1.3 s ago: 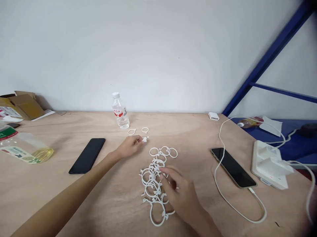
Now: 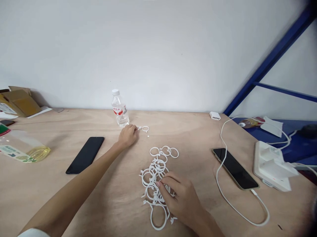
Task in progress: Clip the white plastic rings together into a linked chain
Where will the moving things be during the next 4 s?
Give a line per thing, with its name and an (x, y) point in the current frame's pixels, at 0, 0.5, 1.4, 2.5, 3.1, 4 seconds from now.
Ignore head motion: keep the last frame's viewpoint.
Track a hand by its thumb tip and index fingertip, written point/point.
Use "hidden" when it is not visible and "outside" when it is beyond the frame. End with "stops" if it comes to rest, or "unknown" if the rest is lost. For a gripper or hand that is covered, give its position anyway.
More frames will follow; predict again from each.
pile of white plastic rings: (155, 179) (155, 179) (155, 179) (160, 181) (152, 135) (148, 135)
white plastic ring: (137, 129) (147, 134) (167, 226) hidden hidden hidden
white plastic ring: (145, 129) (147, 131) (169, 199) hidden hidden hidden
left hand: (137, 130)/(138, 132) (148, 134)/(147, 136) (164, 209)/(165, 217) (162, 217)/(159, 173) (151, 144)/(147, 129) (139, 189)/(140, 165)
right hand: (161, 182)/(159, 190) (165, 178)/(163, 186) (178, 206)/(173, 218) (170, 213)/(168, 178) (153, 146)/(157, 132) (160, 151)/(157, 150)

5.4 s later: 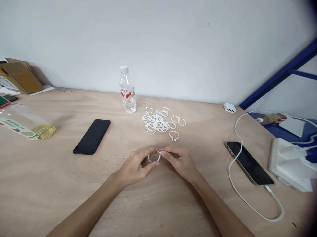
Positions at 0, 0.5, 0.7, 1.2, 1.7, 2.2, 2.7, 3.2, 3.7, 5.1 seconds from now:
white plastic ring: (154, 157) (159, 170) stops
white plastic ring: (174, 136) (163, 141) (152, 153) (151, 154) (151, 154) (151, 161) (151, 161) (151, 161) (151, 161) hidden
white plastic ring: hidden hidden hidden hidden hidden (148, 135) (151, 150) (148, 155) (149, 153) hidden
left hand: (156, 163)/(158, 150) (157, 162)/(159, 143) (156, 160)/(158, 143) (158, 160)/(158, 154) (155, 160)/(158, 146) (146, 141)/(148, 136) (154, 151)/(155, 150) (155, 156)/(150, 158) (155, 154)/(155, 149) (159, 160)/(157, 150)
right hand: (164, 149)/(160, 151) (169, 145)/(163, 142) (161, 154)/(157, 148) (160, 155)/(154, 151) (157, 138)/(153, 138) (152, 140)/(150, 140) (159, 146)/(155, 140) (155, 147)/(151, 152) (159, 139)/(157, 143) (158, 155)/(155, 166)

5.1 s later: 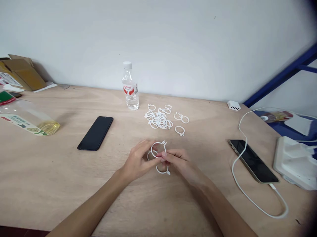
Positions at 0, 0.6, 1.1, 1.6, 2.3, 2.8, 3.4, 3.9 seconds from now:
white plastic ring: (158, 149) (154, 154) (158, 158) hidden hidden hidden hidden hidden
white plastic ring: (179, 130) (179, 130) (179, 129) (158, 146) (157, 150) (156, 156) (154, 155) hidden
white plastic ring: hidden hidden hidden hidden hidden (167, 125) (172, 135) (159, 142)
left hand: (163, 157)/(161, 147) (160, 157)/(158, 154) (161, 163)/(167, 147) (158, 153)/(157, 140) (160, 155)/(163, 144) (162, 157)/(165, 146) (159, 151)/(163, 143) (160, 152)/(157, 133)
right hand: (162, 152)/(159, 162) (164, 146)/(162, 154) (181, 134)/(181, 133) (164, 147)/(161, 144) (174, 130)/(171, 128) (168, 130)/(169, 129) (175, 130)/(172, 132) (163, 142)/(159, 147)

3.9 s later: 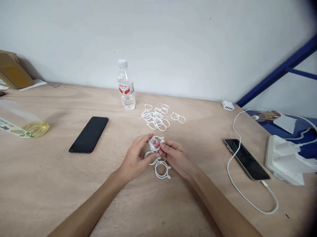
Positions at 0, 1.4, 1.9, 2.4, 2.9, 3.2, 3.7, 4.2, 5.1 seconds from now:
white plastic ring: (156, 143) (150, 146) (150, 153) (150, 159) hidden hidden hidden hidden hidden
white plastic ring: hidden hidden hidden (158, 149) (157, 150) (158, 141) (151, 148) (149, 153) hidden
white plastic ring: hidden (147, 136) (147, 136) (147, 136) (147, 136) (147, 136) (147, 136) (147, 136) (146, 143)
left hand: (157, 153)/(154, 134) (155, 151)/(152, 137) (156, 156)/(156, 144) (158, 162)/(161, 149) (150, 146)/(153, 155) (151, 145)/(150, 141) (151, 152)/(155, 141) (153, 153)/(155, 145) (152, 147)/(150, 137)
right hand: (160, 143)/(156, 148) (157, 147)/(150, 151) (159, 148)/(155, 147) (173, 138)/(170, 142) (164, 143)/(162, 142) (161, 138)/(159, 138) (157, 144)/(150, 144) (156, 142)/(154, 148) (154, 146)/(149, 142)

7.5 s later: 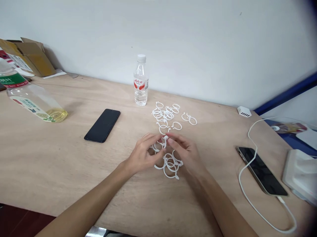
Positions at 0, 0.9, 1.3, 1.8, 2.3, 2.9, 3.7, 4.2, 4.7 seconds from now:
white plastic ring: (162, 143) (158, 148) hidden hidden hidden hidden hidden hidden hidden
white plastic ring: (176, 126) (176, 126) (171, 135) (163, 143) (158, 150) hidden hidden hidden hidden
white plastic ring: (164, 130) (164, 130) (164, 130) (164, 130) (164, 130) (161, 140) (157, 144) hidden hidden
white plastic ring: hidden hidden hidden hidden hidden (163, 123) (164, 125) (158, 134) (157, 141)
left hand: (165, 148)/(167, 137) (160, 152)/(167, 139) (166, 149)/(164, 131) (166, 151)/(168, 140) (159, 154)/(166, 143) (164, 146)/(163, 134) (161, 147)/(163, 137) (163, 139)/(160, 129) (160, 144)/(164, 139)
right hand: (168, 140)/(165, 135) (177, 130)/(171, 123) (174, 131)/(173, 129) (170, 140)/(167, 139) (171, 132)/(169, 124) (169, 141)/(167, 139) (164, 129)/(161, 130) (162, 139)/(158, 140) (162, 136)/(158, 135)

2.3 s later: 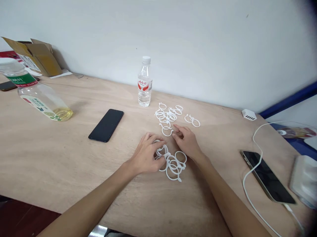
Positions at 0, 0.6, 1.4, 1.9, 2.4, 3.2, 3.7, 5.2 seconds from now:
white plastic ring: (167, 131) (164, 141) (161, 145) hidden hidden hidden hidden hidden
white plastic ring: hidden (166, 124) (167, 126) (162, 135) (160, 142) (159, 146) hidden hidden
white plastic ring: hidden hidden hidden hidden hidden (172, 124) (164, 126) (161, 148)
left hand: (162, 155)/(170, 144) (168, 148)/(167, 135) (165, 148)/(166, 138) (166, 141)/(163, 130) (164, 145)/(168, 141) (162, 146)/(167, 134) (162, 141)/(162, 129) (168, 147)/(170, 142)
right hand: (175, 134)/(172, 125) (173, 142)/(170, 140) (167, 130)/(165, 131) (166, 140)/(162, 141) (166, 138)/(162, 136) (169, 126)/(169, 126) (169, 128)/(167, 131) (171, 127)/(171, 127)

